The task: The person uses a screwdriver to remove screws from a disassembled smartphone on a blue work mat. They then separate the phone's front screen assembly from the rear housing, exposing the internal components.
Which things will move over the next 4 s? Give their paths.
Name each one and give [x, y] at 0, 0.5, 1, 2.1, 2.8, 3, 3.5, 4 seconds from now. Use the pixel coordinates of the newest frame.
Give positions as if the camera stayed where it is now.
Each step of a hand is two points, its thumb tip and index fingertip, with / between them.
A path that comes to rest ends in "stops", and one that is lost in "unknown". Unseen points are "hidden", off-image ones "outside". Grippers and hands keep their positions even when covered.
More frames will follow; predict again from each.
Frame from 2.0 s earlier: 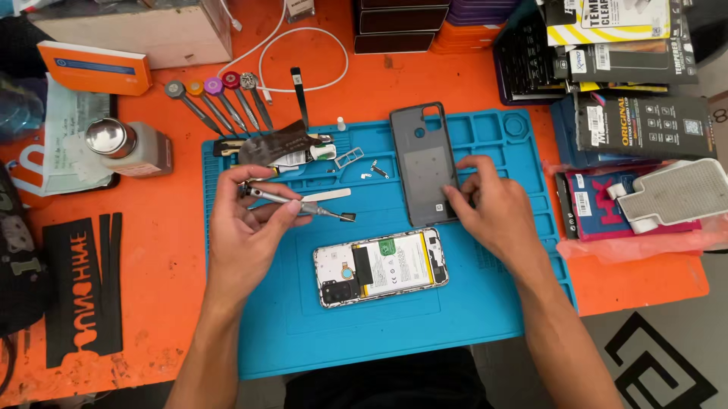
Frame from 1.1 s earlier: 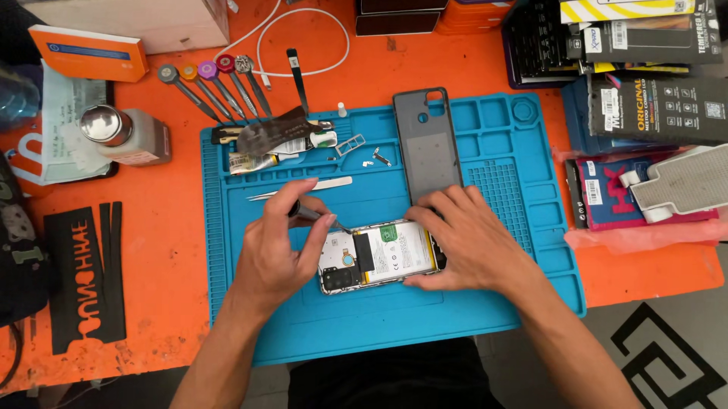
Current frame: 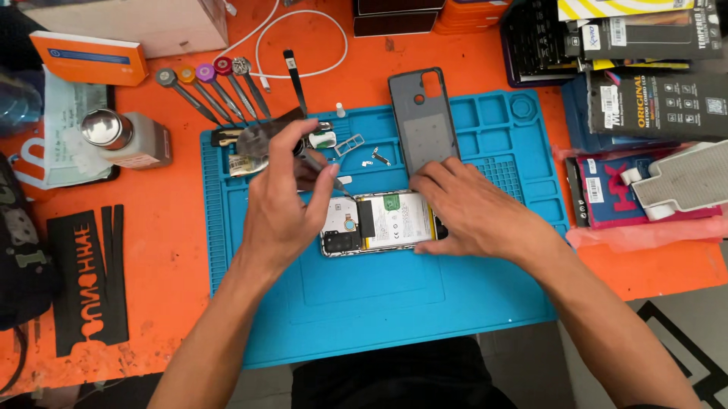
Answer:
silver precision screwdriver: [321, 168] [323, 175] [329, 146] [362, 73] [380, 109] [356, 162] [309, 182] [324, 193]
left hand: [331, 168]/[313, 123] [335, 177]/[321, 132] [352, 182]/[353, 177] [366, 93]/[365, 94] [373, 128]/[366, 108] [359, 190]/[327, 136] [326, 189]/[328, 183] [341, 199]/[297, 164]
right hand: [417, 249]/[417, 188] [411, 256]/[413, 187] [413, 260]/[410, 191] [417, 259]/[410, 192] [416, 261]/[410, 193] [415, 261]/[410, 192] [417, 260]/[409, 191] [391, 233]/[393, 190]

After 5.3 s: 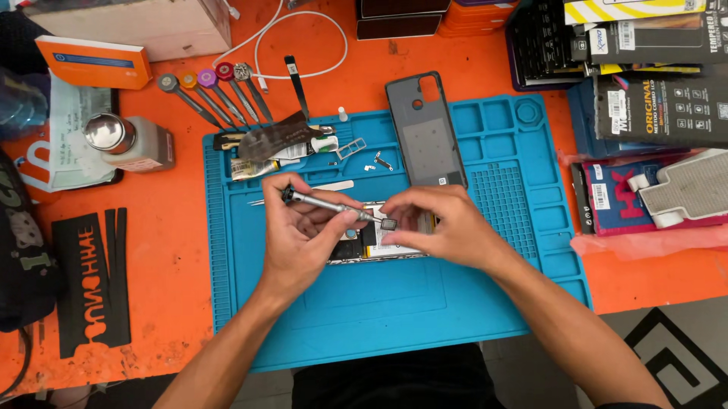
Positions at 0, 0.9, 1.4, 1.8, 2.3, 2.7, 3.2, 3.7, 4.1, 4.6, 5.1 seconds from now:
silver precision screwdriver: [334, 208] [309, 195] [318, 194] [325, 193] [335, 191] [326, 194] [288, 166] [284, 174] [296, 182] [311, 193] [294, 181]
left hand: [353, 216]/[310, 191] [322, 196]/[285, 167] [352, 198]/[376, 175] [362, 196]/[358, 188] [341, 201]/[353, 174] [348, 198]/[340, 180] [314, 171]/[292, 149] [309, 176]/[291, 156] [324, 201]/[322, 184] [326, 192]/[312, 174] [312, 204]/[315, 175]
right hand: [384, 234]/[382, 216] [400, 261]/[397, 206] stops

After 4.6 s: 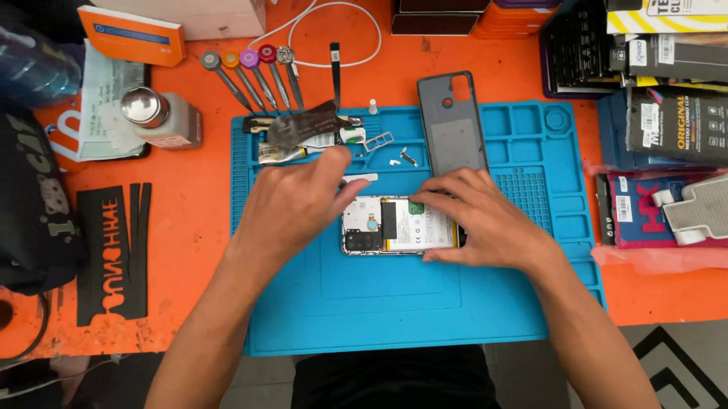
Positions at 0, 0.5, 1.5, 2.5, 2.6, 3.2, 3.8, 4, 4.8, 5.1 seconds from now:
silver precision screwdriver: [342, 183] [326, 170] [316, 162] hidden hidden [337, 198] [333, 193] [322, 187] [329, 189] [328, 190]
left hand: [357, 183]/[346, 164] [341, 195]/[349, 166] [335, 185]/[334, 152] [340, 210]/[366, 200] [350, 204]/[362, 200] [341, 211]/[365, 184] [341, 214]/[363, 176] [348, 198]/[321, 177] [348, 205]/[335, 180] [347, 197]/[319, 182]

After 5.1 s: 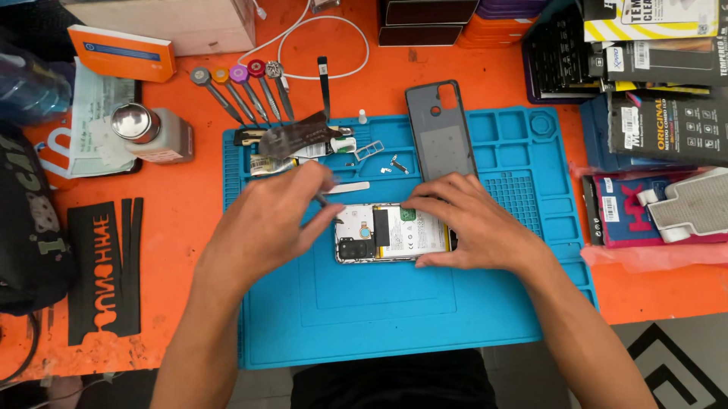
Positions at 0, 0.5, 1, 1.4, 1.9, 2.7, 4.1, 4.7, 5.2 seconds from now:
silver precision screwdriver: [321, 200] [302, 174] [351, 206] [357, 213] [355, 216] [351, 221] [304, 203] [315, 214] [325, 223]
left hand: [340, 207]/[312, 193] [330, 193]/[312, 162] [371, 220]/[364, 190] [366, 221]/[370, 196] [368, 235]/[388, 229] [372, 218]/[356, 202] [324, 216]/[311, 181] [336, 241]/[349, 233] [339, 228]/[320, 212]

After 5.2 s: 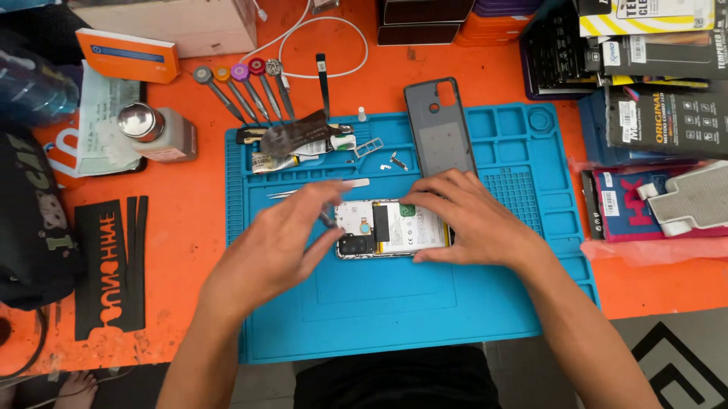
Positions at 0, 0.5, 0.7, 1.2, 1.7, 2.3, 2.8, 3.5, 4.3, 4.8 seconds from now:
silver precision screwdriver: [325, 218] [330, 223] [331, 225] [298, 194] [330, 218] [335, 221] [340, 224] [331, 217] [321, 230] [330, 240]
left hand: [339, 223]/[320, 207] [346, 229]/[327, 215] [338, 241]/[360, 206] [329, 211]/[309, 183] [340, 221]/[338, 199] [350, 234]/[359, 217] [352, 223]/[332, 215] [340, 229]/[347, 195] [336, 235]/[338, 206] [350, 257]/[333, 256]

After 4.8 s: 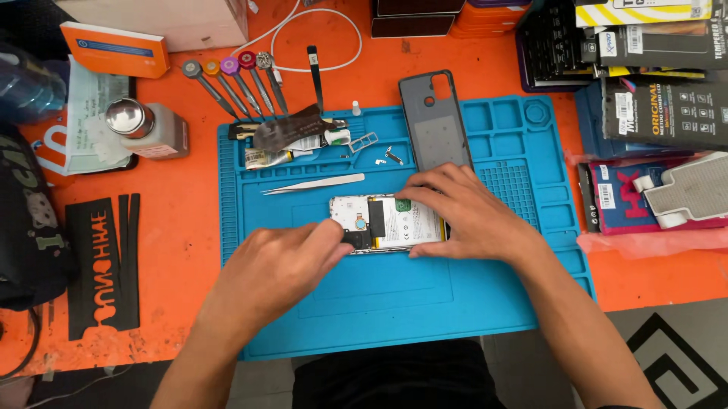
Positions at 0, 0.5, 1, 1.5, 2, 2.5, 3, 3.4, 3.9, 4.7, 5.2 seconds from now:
silver precision screwdriver: [324, 235] [333, 245] [325, 239] [318, 232] [320, 230] [341, 241] [333, 238] hidden hidden [337, 239] [331, 233]
left hand: [345, 253]/[327, 252] [343, 256]/[349, 224] [343, 244]/[327, 230] [326, 245]/[335, 216] [340, 231]/[333, 204] [350, 244]/[351, 232] [345, 241]/[343, 223] [353, 251]/[369, 246] [349, 254]/[365, 240] [346, 248]/[358, 218] [337, 244]/[347, 206]

